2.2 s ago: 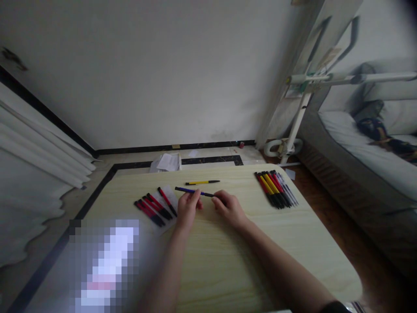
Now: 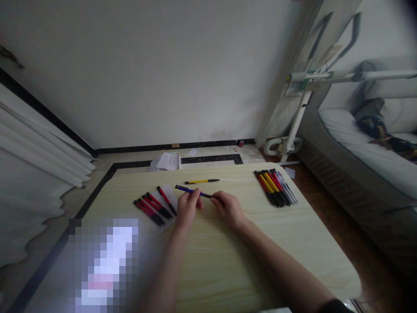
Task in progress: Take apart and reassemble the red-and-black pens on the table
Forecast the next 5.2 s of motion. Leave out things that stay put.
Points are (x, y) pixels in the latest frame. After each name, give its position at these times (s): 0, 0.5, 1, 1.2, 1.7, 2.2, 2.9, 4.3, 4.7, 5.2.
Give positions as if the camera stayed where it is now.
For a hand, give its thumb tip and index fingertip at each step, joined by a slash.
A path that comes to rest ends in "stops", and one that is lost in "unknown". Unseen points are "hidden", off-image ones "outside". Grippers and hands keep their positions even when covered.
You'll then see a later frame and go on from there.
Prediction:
left hand: (199, 191)/(201, 195) (198, 190)/(201, 194) (198, 190)/(201, 195) (198, 191)/(203, 192) (176, 186)/(189, 186) (177, 187)/(187, 187) (196, 190)/(198, 202) stops
right hand: (213, 201)/(211, 201) (212, 202)/(210, 201) (212, 204)/(212, 209) (213, 205)/(214, 211) (212, 203)/(213, 208) (212, 203)/(212, 208) (213, 202)/(213, 209) (213, 200)/(215, 210) (210, 205)/(211, 207) (212, 202)/(215, 213)

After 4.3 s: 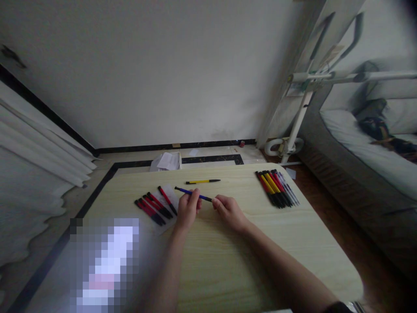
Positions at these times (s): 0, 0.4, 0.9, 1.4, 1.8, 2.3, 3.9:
blue and black pen: (194, 195) (192, 194) (192, 194) (195, 196) (268, 174) (280, 182) (279, 186)
left hand: (199, 191)/(200, 202) (195, 190)/(196, 204) (196, 191)/(198, 202) (201, 193)/(199, 211) (200, 194)/(201, 211) (201, 195)/(202, 210) (209, 202)/(213, 199)
right hand: (214, 200)/(216, 211) (211, 205)/(212, 208) (213, 202)/(216, 213) (208, 211)/(205, 209) (275, 192)/(272, 186) (291, 192)/(287, 190) (180, 206)/(182, 205)

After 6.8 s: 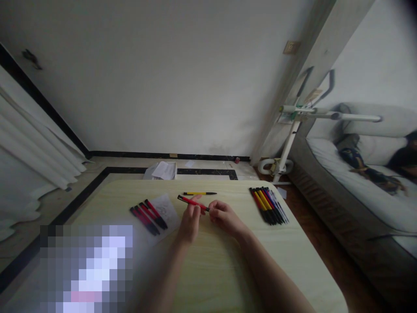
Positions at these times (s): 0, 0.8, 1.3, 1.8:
red and black pen: (194, 204) (199, 208) (213, 220) (234, 232)
left hand: (198, 206)/(201, 197) (192, 220)/(194, 201) (206, 225)/(207, 213) (234, 268)/(230, 230)
right hand: (211, 210)/(211, 210) (217, 206)/(217, 207) (223, 218)/(221, 216) (220, 237)/(211, 229)

